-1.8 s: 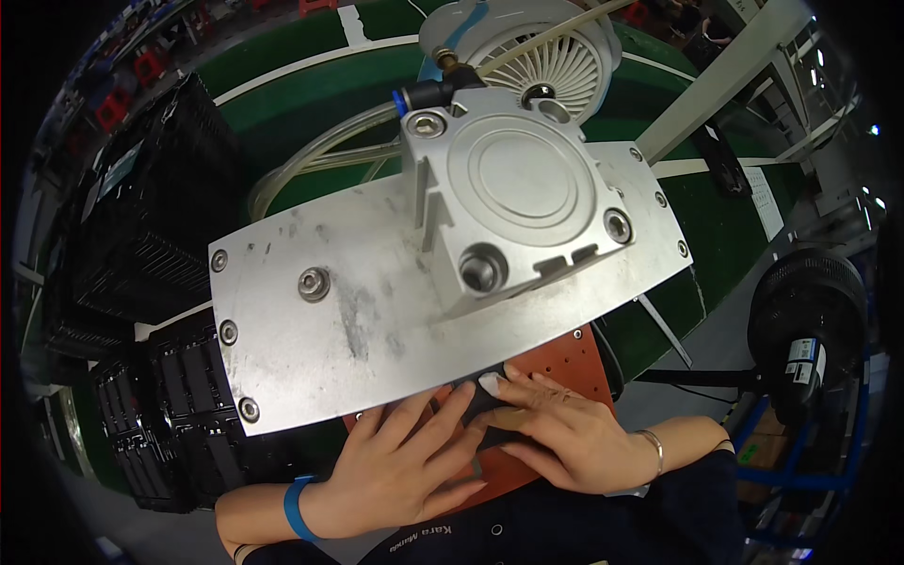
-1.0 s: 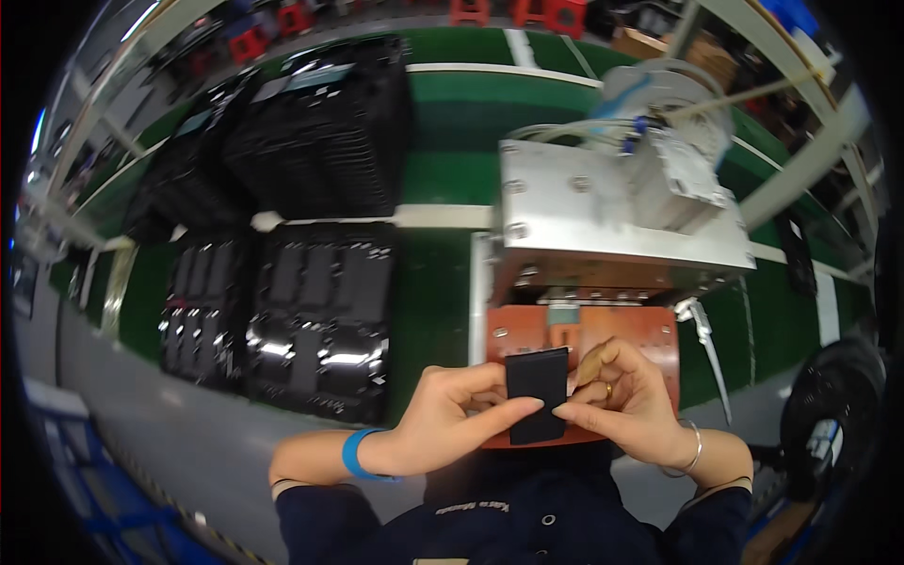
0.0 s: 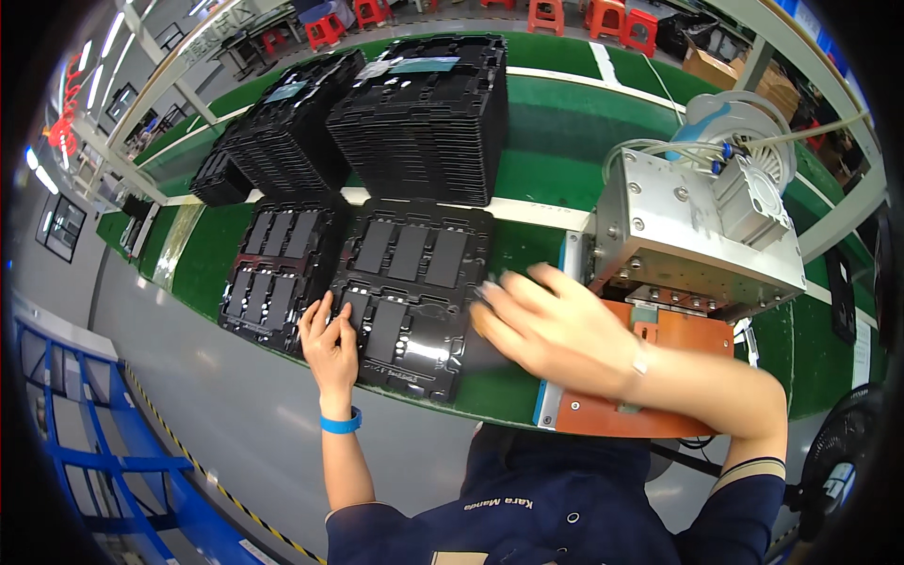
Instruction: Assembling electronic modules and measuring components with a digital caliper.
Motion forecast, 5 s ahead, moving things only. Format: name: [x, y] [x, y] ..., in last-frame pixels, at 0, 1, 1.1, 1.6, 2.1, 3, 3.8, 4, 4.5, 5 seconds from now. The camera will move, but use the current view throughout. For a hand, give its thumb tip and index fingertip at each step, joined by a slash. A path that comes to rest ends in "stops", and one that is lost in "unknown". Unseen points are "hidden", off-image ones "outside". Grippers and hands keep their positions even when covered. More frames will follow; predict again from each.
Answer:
black flat battery cell: [353, 314] hidden hidden [373, 317] stops
black flat battery cell: [490, 311] [657, 392] [657, 392] [659, 387] [657, 353] [652, 389] [674, 363] [707, 373] [619, 350] [599, 354]
silver digital caliper: [746, 336] [746, 336] [746, 336] [746, 336] [746, 336] [746, 336] [746, 336] [746, 336] [746, 336] [786, 362]
left hand: [344, 319]/[348, 308] [617, 450]/[648, 405] [616, 449]/[648, 406] [617, 445]/[646, 400] [625, 434]/[652, 375] [617, 439]/[642, 391] [631, 419]/[649, 397] [638, 394]/[635, 418] [628, 349]/[624, 346] [611, 348]/[603, 343]
right hand: [510, 338]/[503, 314] [671, 372]/[666, 343] [670, 368]/[666, 340] [677, 382]/[683, 357] [658, 403]/[671, 371] [653, 407]/[665, 386] [687, 373]/[702, 346] [716, 386]/[735, 361] [763, 373]/[778, 346] [770, 392]/[787, 369]

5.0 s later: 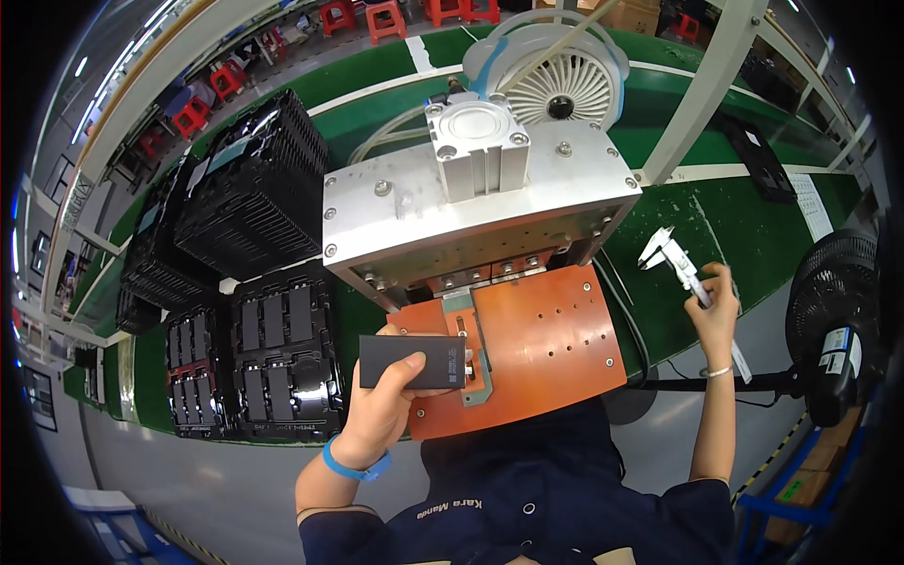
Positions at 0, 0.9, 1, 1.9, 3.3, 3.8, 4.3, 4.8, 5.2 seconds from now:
black flat battery cell: [411, 362] [431, 370] [431, 371] [431, 367] [331, 373] [316, 393] stops
silver digital caliper: [684, 271] [563, 330] [563, 329] [567, 343] [656, 294] [675, 274] [664, 271] stops
left hand: [417, 353]/[417, 348] [444, 363]/[460, 353] [444, 363]/[461, 352] [443, 356]/[437, 357] [335, 364]/[334, 356] [326, 414]/[315, 381] [248, 389]/[234, 387] [250, 360]/[235, 368] [232, 354]/[221, 355]
right hand: [699, 298]/[708, 267] [571, 355]/[584, 305] [570, 355]/[584, 305] [571, 368]/[587, 320] [665, 328]/[681, 280] [674, 276]/[687, 260] [663, 286]/[673, 259] [558, 383]/[560, 353] [557, 374]/[560, 347]

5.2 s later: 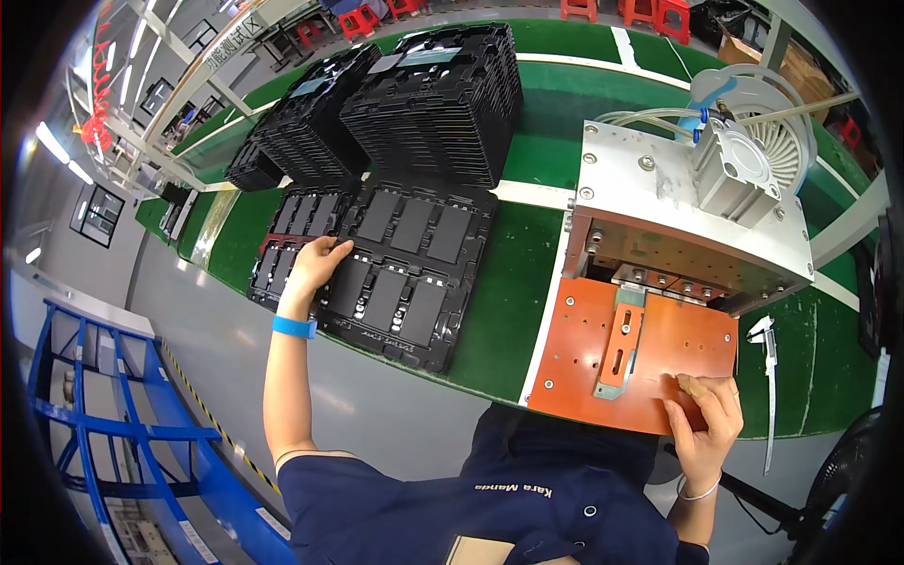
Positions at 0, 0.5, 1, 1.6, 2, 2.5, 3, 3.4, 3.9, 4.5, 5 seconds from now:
black flat battery cell: [349, 287] [284, 275] [260, 271] stops
black flat battery cell: [422, 312] [353, 289] [295, 285] [298, 276] stops
black plastic tray of battery cells: [400, 263] [331, 249] [292, 250] [300, 243] stops
black flat battery cell: hidden [449, 240] [449, 240] [449, 240] [449, 240] [448, 243] [442, 239] [515, 284] [651, 374] [636, 388] [634, 384]
black flat battery cell: hidden hidden [383, 227] [383, 227] [383, 227] [389, 223] [388, 225] [404, 244] [433, 253] [481, 267] [481, 267]
left hand: [350, 245]/[334, 242] [286, 239]/[288, 223] [258, 247]/[256, 240] [264, 242]/[254, 227] [396, 227]/[373, 221] [399, 222]/[376, 224] [380, 218]/[372, 217] [397, 239]/[390, 239] [494, 289]/[482, 272] [580, 459]/[627, 413] [582, 454]/[626, 407]
right hand: [667, 404]/[684, 380] [678, 398]/[689, 381] [683, 393]/[693, 376] [621, 386]/[629, 357] [445, 230]/[449, 225] [444, 233]/[446, 228] [438, 236]/[434, 232] [452, 249]/[460, 241] [670, 386]/[671, 366] [655, 364]/[656, 335] [656, 366]/[658, 339]

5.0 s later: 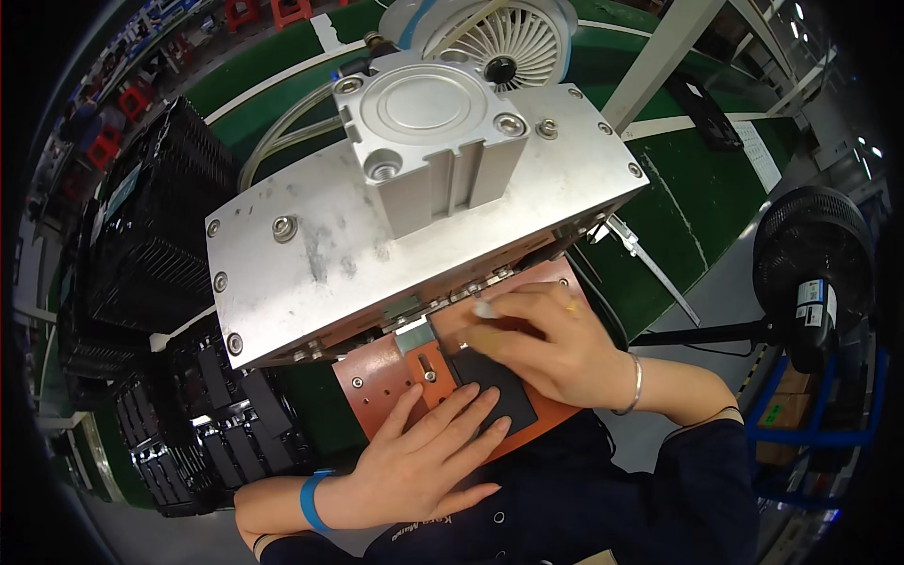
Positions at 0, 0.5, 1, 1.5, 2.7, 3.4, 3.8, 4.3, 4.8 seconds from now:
black flat battery cell: [494, 391] [472, 353] [484, 371] [481, 362] [201, 373] [191, 382] stops
black flat battery cell: [266, 403] [266, 403] hidden hidden [273, 404] [486, 408] [493, 389] stops
left hand: [494, 487]/[500, 424] [481, 471]/[475, 388] [487, 468]/[480, 394] [477, 459]/[478, 399] [188, 376]/[178, 365] [159, 395]/[153, 385] [484, 492]/[485, 424] [503, 496]/[501, 423] unknown
right hand: [502, 367]/[482, 346] [504, 409]/[493, 366] [506, 408]/[496, 368] [520, 422]/[481, 365] [271, 396]/[259, 386] [501, 397]/[469, 390] [507, 362]/[487, 349] [496, 360]/[476, 337] [504, 355]/[477, 343]

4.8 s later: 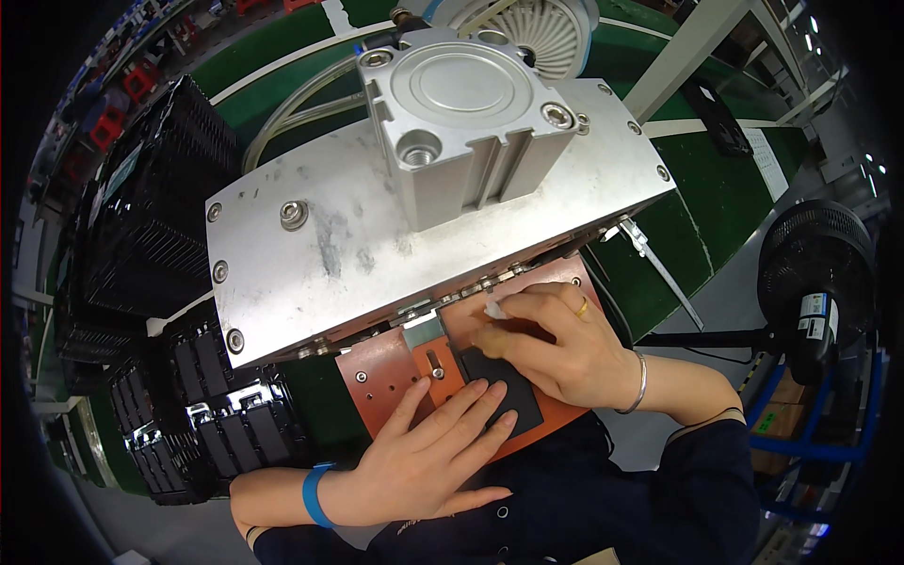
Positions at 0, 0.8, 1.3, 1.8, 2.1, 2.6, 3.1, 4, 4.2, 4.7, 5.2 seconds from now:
black flat battery cell: [501, 393] [478, 347] [495, 374] [505, 394] [494, 375] [494, 350] [288, 360] [230, 362] stops
black flat battery cell: [239, 441] [239, 441] [239, 441] [239, 441] [239, 441] [239, 441] [243, 443] [251, 446] [257, 443] [273, 476] [499, 384]
black flat battery cell: [210, 362] [210, 362] [210, 362] [210, 362] [210, 362] [210, 362] [210, 362] [224, 343] [221, 349] [257, 328] [241, 348]
right hand: [512, 351]/[485, 338] [515, 401]/[506, 363] [520, 404]/[509, 368] [523, 406]/[513, 369] [521, 409]/[494, 379] [528, 364]/[535, 327] [510, 438]/[504, 399] [252, 436]/[251, 428] [261, 439]/[259, 429] [300, 479]/[285, 466] [540, 379]/[515, 368]

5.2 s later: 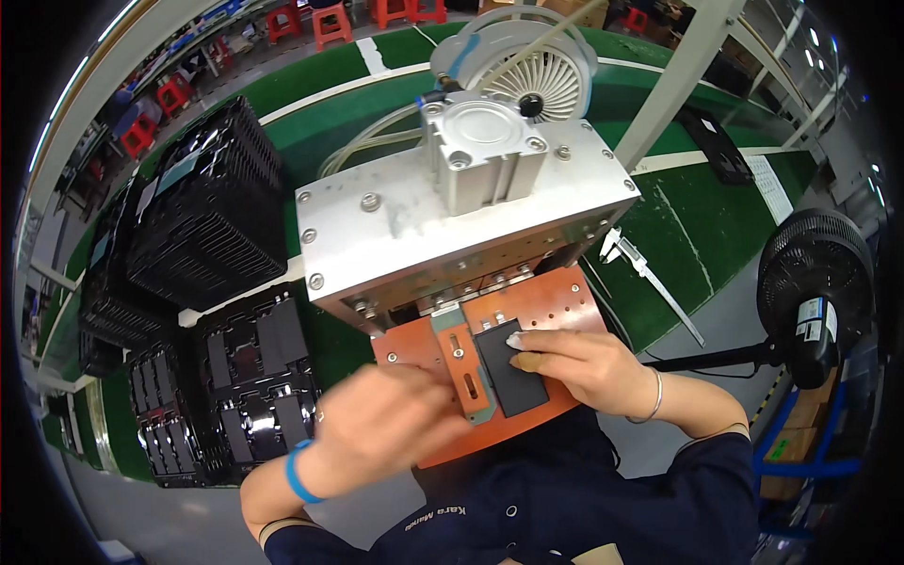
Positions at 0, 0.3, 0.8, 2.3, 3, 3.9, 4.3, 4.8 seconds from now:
black flat battery cell: [511, 367] [513, 366] [512, 367] [507, 363] [504, 336] [247, 352] stops
black flat battery cell: [288, 331] [288, 331] [288, 331] [288, 331] [288, 331] [286, 337] [291, 335] [526, 366]
left hand: [452, 419]/[438, 383] [513, 467]/[518, 393] [514, 467]/[517, 398] [511, 463]/[506, 390] [505, 429]/[507, 380] [234, 347]/[229, 341] [227, 337]/[225, 339] [203, 362]/[204, 361]
right hand: [547, 369]/[526, 357] [523, 347]/[502, 327] [522, 346]/[496, 327] [531, 393]/[525, 360] [534, 343]/[533, 296] [297, 345]/[286, 326] [305, 349]/[297, 329] [548, 372]/[530, 361]

